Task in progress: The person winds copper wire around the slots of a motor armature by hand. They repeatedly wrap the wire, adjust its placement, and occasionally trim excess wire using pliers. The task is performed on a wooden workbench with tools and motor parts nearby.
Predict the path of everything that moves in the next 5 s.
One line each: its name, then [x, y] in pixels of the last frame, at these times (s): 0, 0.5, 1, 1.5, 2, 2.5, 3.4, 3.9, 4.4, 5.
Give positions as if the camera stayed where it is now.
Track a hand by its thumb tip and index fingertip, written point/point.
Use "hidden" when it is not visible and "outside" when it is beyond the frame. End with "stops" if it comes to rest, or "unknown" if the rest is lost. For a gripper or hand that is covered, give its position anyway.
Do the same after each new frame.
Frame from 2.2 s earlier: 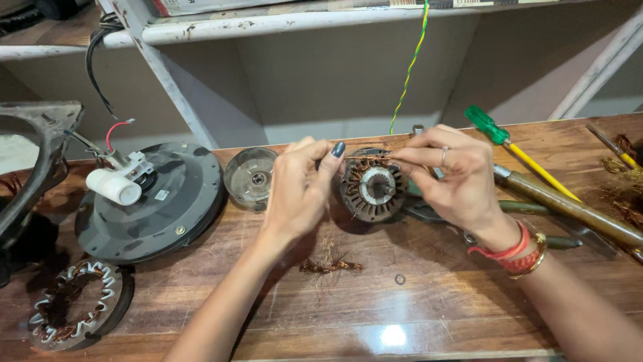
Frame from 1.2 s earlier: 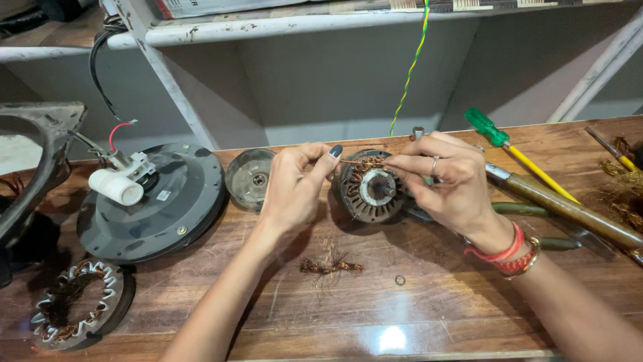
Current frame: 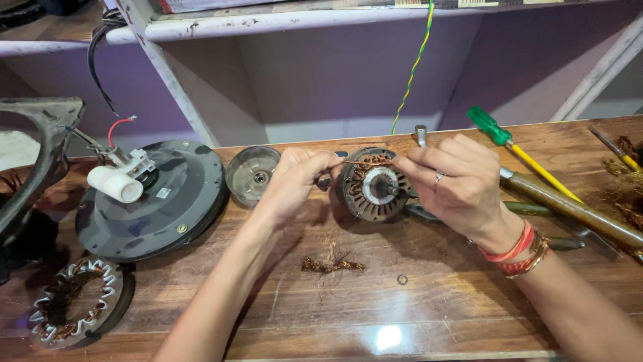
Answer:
thin twisted copper wire strand: [368, 163] [376, 159] [379, 163] [414, 158] [389, 186] [377, 193] [373, 200] [371, 201] hidden hidden
left hand: [341, 155]/[344, 179] [346, 169]/[352, 151] [346, 163]/[349, 157] [366, 178]/[356, 141] [376, 222]/[377, 138] [367, 216]/[378, 138] [365, 209]/[377, 138] [357, 206]/[374, 138] [351, 194]/[375, 139] [355, 200]/[376, 139]
right hand: [410, 165]/[399, 160] [406, 170]/[400, 170] [412, 165]/[405, 156] [423, 143]/[415, 134] [410, 170]/[406, 170] [385, 191]/[388, 185] [388, 204]/[392, 197] [395, 209]/[392, 200] [384, 212]/[391, 209] [391, 215]/[372, 198]

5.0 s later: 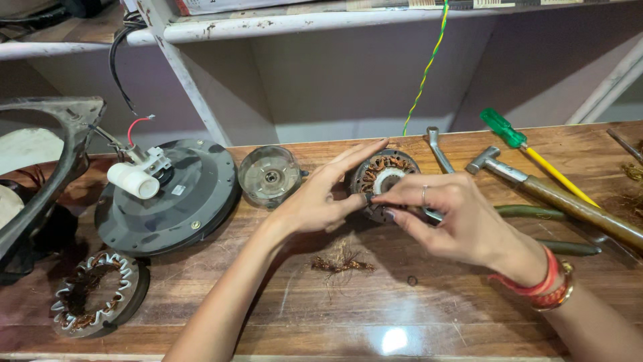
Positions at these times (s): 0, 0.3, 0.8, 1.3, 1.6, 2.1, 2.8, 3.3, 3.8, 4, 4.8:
left hand: [362, 201]/[384, 140] [361, 202]/[383, 141] [362, 202]/[382, 141] [358, 208]/[383, 141] [355, 208]/[381, 142] [356, 207]/[380, 141] [353, 204]/[378, 140] [358, 205]/[380, 141] [362, 217]/[379, 141] [366, 213]/[380, 139] [362, 218]/[382, 140]
right hand: [399, 217]/[380, 200] [397, 220]/[377, 210] [402, 211]/[377, 205] [414, 211]/[377, 201] [403, 215]/[383, 205] [407, 223]/[386, 209] [392, 228]/[393, 220] [388, 219]/[371, 209] [390, 208]/[390, 194] [389, 209]/[389, 196] [386, 224]/[372, 219]

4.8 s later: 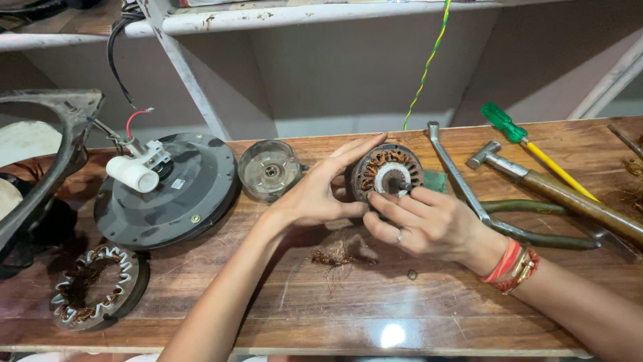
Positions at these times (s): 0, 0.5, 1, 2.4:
left hand: [364, 213]/[385, 135] [375, 202]/[385, 134] [372, 213]/[396, 147] [369, 175]/[368, 124]
right hand: [388, 220]/[374, 214] [439, 169]/[432, 154] [424, 167]/[420, 144] [359, 271]/[345, 250]

